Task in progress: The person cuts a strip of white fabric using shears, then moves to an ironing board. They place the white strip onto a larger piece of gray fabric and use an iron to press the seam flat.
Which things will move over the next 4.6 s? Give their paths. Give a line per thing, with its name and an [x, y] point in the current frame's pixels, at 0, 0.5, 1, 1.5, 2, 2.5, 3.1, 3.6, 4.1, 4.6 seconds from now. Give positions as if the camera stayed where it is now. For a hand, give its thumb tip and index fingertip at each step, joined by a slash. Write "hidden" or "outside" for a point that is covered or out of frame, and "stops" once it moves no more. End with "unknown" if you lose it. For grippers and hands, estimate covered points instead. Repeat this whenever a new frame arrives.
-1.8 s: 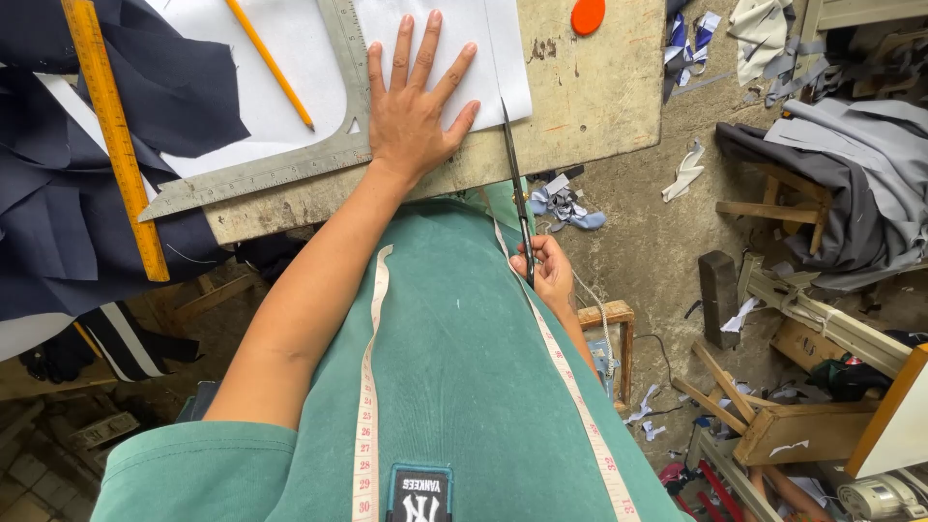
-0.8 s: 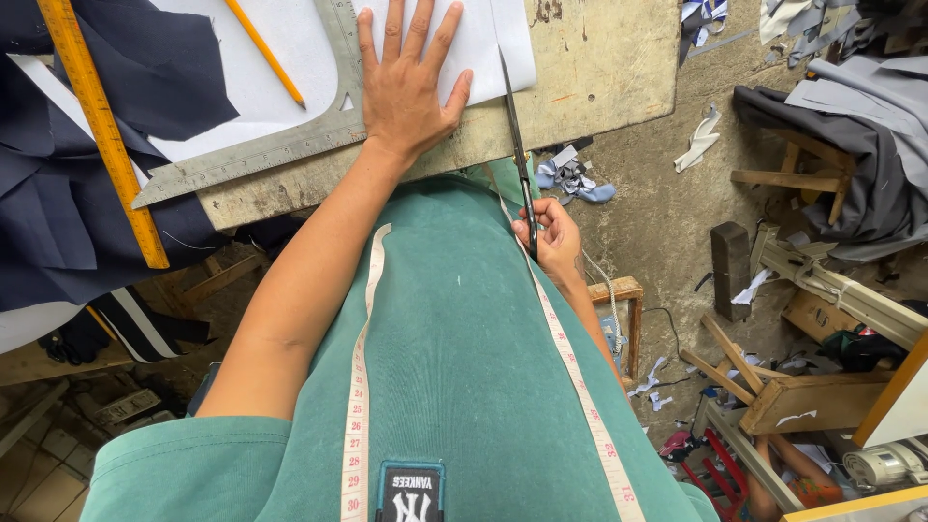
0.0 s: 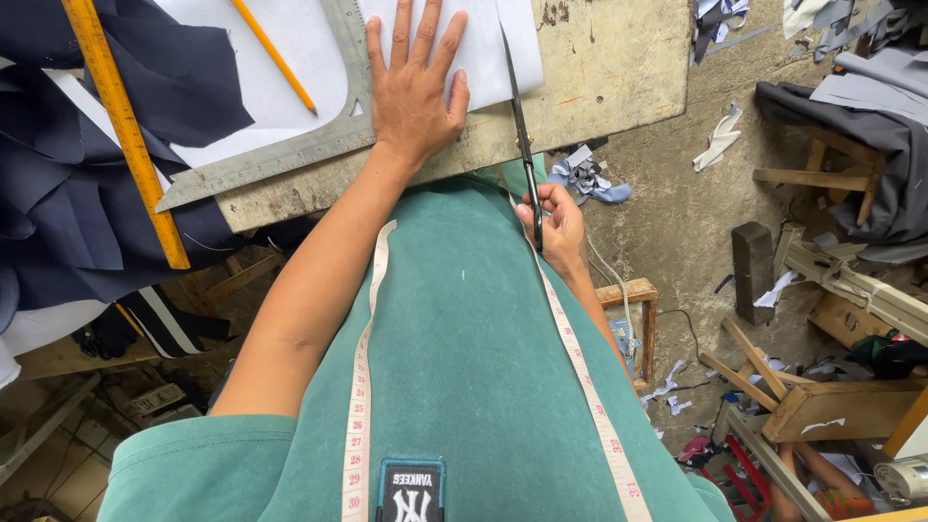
black tailor's shears: [523, 145] [523, 133] [517, 110] [515, 79] [513, 61] [513, 38] outside outside outside outside
left hand: [464, 74]/[464, 10] [465, 75]/[464, 13] [464, 74]/[465, 12] [465, 73]/[468, 10] [466, 76]/[470, 10] [468, 73]/[471, 10] [466, 68]/[470, 5] [466, 68]/[471, 4] [507, 88]/[466, 7] [442, 54]/outside
right hand: [519, 205]/[527, 199] [520, 197]/[529, 192] [510, 177]/[522, 172] [508, 146]/[518, 144] [508, 131]/[519, 130] [508, 112]/[522, 113] [503, 66]/[515, 72] [504, 51]/[513, 57] [515, 72]/[521, 74] [504, 78]/[513, 85]

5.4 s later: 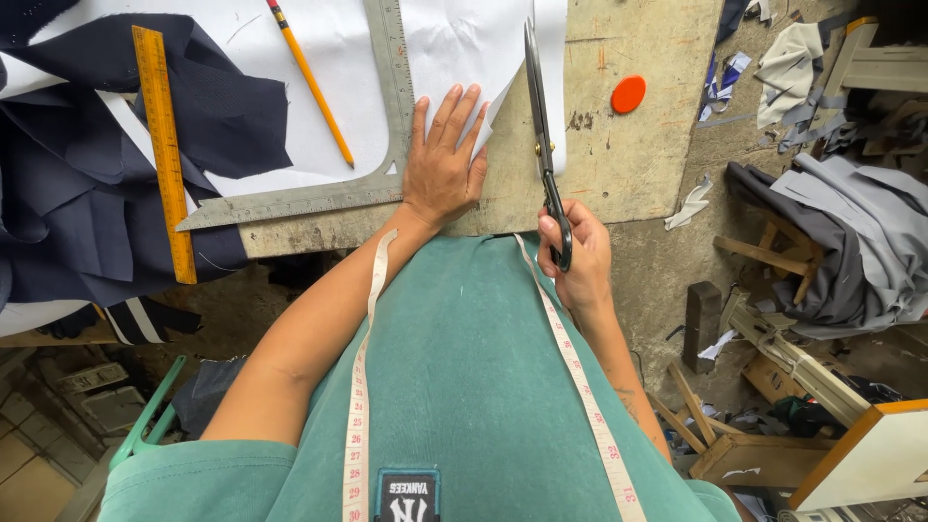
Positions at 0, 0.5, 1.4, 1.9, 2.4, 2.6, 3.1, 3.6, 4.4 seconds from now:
black tailor's shears: [544, 148] [548, 119] [534, 99] [533, 86] [530, 72] [530, 53] [527, 38] [525, 18] outside
large white fabric sheet: [341, 65] [343, 63] [341, 57] [337, 56] [327, 48] [322, 39] outside outside outside
left hand: [486, 147]/[487, 102] [468, 143]/[471, 101] [476, 149]/[479, 106] [477, 148]/[477, 105] [475, 152]/[480, 109] [474, 153]/[481, 109] [472, 157]/[477, 115] [472, 159]/[476, 114] [473, 164]/[477, 113]
right hand: [543, 220]/[543, 219] [547, 180]/[552, 188] [521, 162]/[527, 168] [522, 151]/[529, 156] [513, 134]/[520, 136] [515, 116]/[520, 122] [511, 105]/[516, 112] [506, 84]/[512, 91] [510, 34]/[515, 48]

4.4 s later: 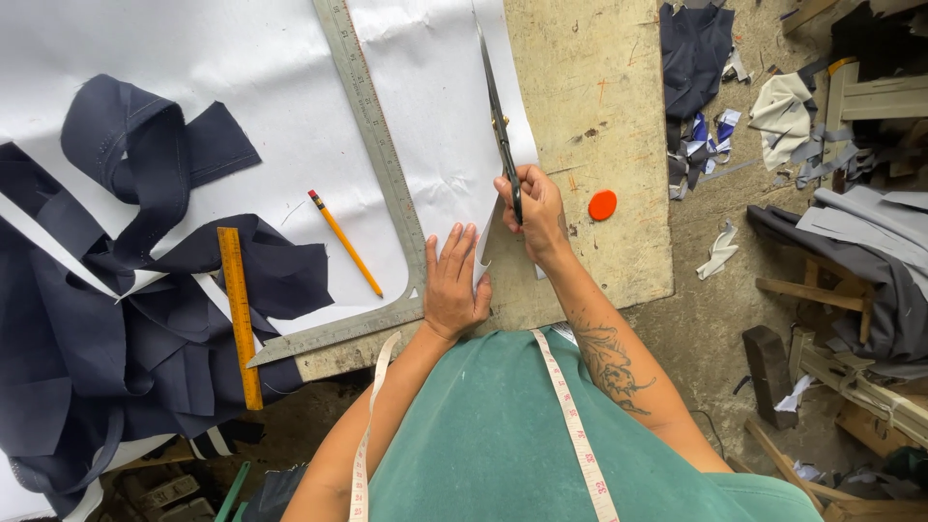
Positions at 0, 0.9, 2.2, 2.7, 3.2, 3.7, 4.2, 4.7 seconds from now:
black tailor's shears: [497, 123] [494, 89] [493, 101] [493, 101] [491, 88] [486, 68] [476, 40] [469, 28]
large white fabric sheet: [297, 116] [289, 101] [296, 142] [294, 125] [294, 125] [288, 124] [280, 112] [282, 113]
left hand: [485, 276]/[482, 236] [484, 277]/[481, 239] [453, 282]/[462, 267] [457, 284]/[463, 268] [457, 287]/[464, 271] [455, 288]/[463, 266] [457, 289]/[466, 273] [459, 291]/[467, 273]
right hand: [497, 176]/[504, 182] [487, 140]/[497, 147] [491, 150]/[502, 160] [489, 149]/[499, 157] [486, 140]/[497, 147] [480, 116]/[500, 126] [470, 88]/[489, 101] [459, 67]/[477, 79]

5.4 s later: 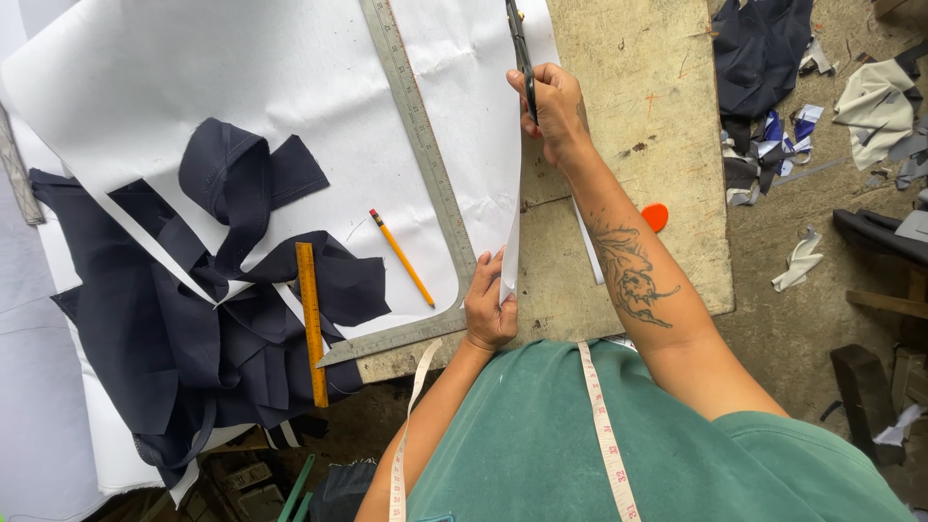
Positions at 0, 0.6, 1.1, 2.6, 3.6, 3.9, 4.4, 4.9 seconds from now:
black tailor's shears: [518, 29] [511, 22] [509, 17] [807, 173] outside outside outside outside
narrow white fabric strip: [584, 235] [584, 235] [584, 235] [584, 235] [584, 235] [584, 235] [584, 235] [624, 9]
large white fabric sheet: [345, 123] [342, 123] [339, 120] [537, 26] stops
left hand: [510, 293]/[517, 274] [511, 295]/[518, 281] [511, 296]/[519, 280] [609, 278]/[623, 259] [634, 235]/[644, 234] [631, 242]/[626, 233] outside [601, 17]/outside
right hand: [510, 70]/[526, 86] [499, 49]/[516, 61] [493, 24]/[515, 42] [836, 217]/[817, 214] outside outside outside outside

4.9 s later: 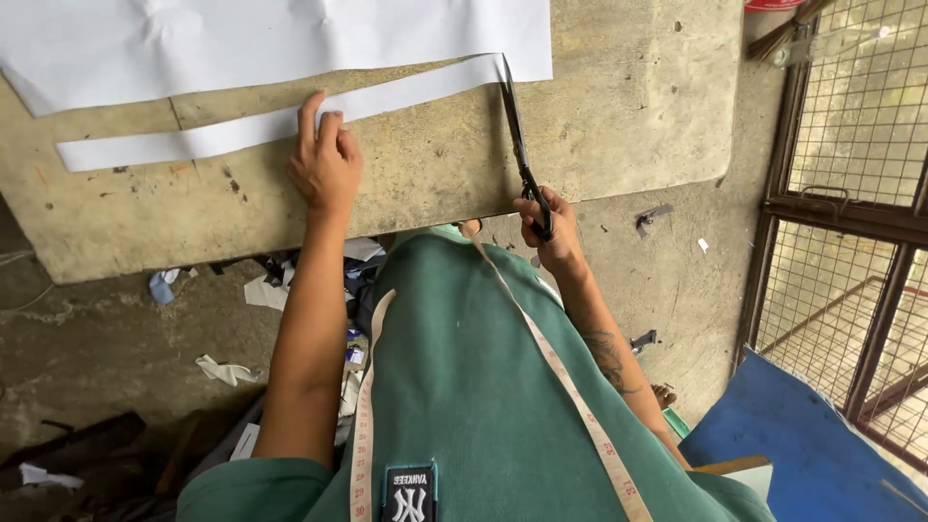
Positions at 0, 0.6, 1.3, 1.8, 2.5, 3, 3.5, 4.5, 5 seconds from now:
black tailor's shears: [519, 152] [514, 153] [512, 154] [520, 179] [311, 119] [285, 117] [345, 111] outside outside
narrow white fabric strip: [287, 123] [284, 125] [276, 124] [325, 161] [84, 161] [93, 114] [68, 182] [90, 162] [82, 149]
left hand: [326, 129]/[340, 128] [333, 128]/[341, 125] [334, 127]/[336, 130] [324, 174]/[307, 173] outside [51, 97]/outside [27, 166]/[45, 155] [56, 149]/[100, 176] [57, 150]/[101, 173]
right hand: [516, 204]/[539, 211] [506, 204]/[520, 207] [499, 202]/[514, 206] [505, 250]/[511, 231] [365, 168]/[346, 140] [302, 151]/[298, 112] [337, 148]/[350, 144] outside outside

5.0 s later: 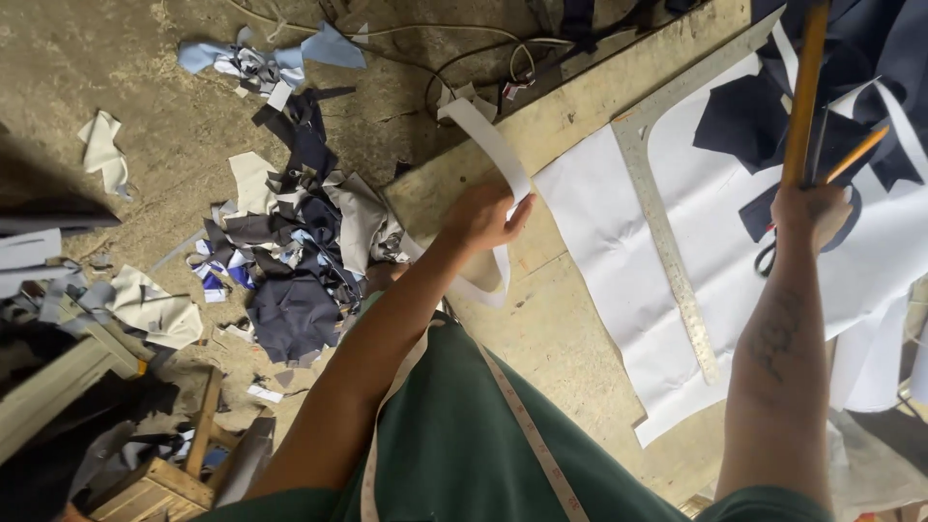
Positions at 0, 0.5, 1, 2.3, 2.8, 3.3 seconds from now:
black tailor's shears: [806, 188] [634, 426] [466, 362] outside outside outside
narrow white fabric strip: [518, 188] [402, 264] [207, 448] [61, 358] outside outside
orange wooden ruler: [805, 94] [736, 357] [492, 273] outside outside outside
yellow pencil: [853, 157] [672, 399] [477, 347] outside outside outside
left hand: [532, 198]/[509, 214] [391, 250]/[399, 237] [236, 439]/[238, 440] [30, 327]/[73, 327] outside outside
right hand: [791, 192]/[804, 194] [605, 407]/[606, 415] [439, 398]/[454, 401] outside outside outside

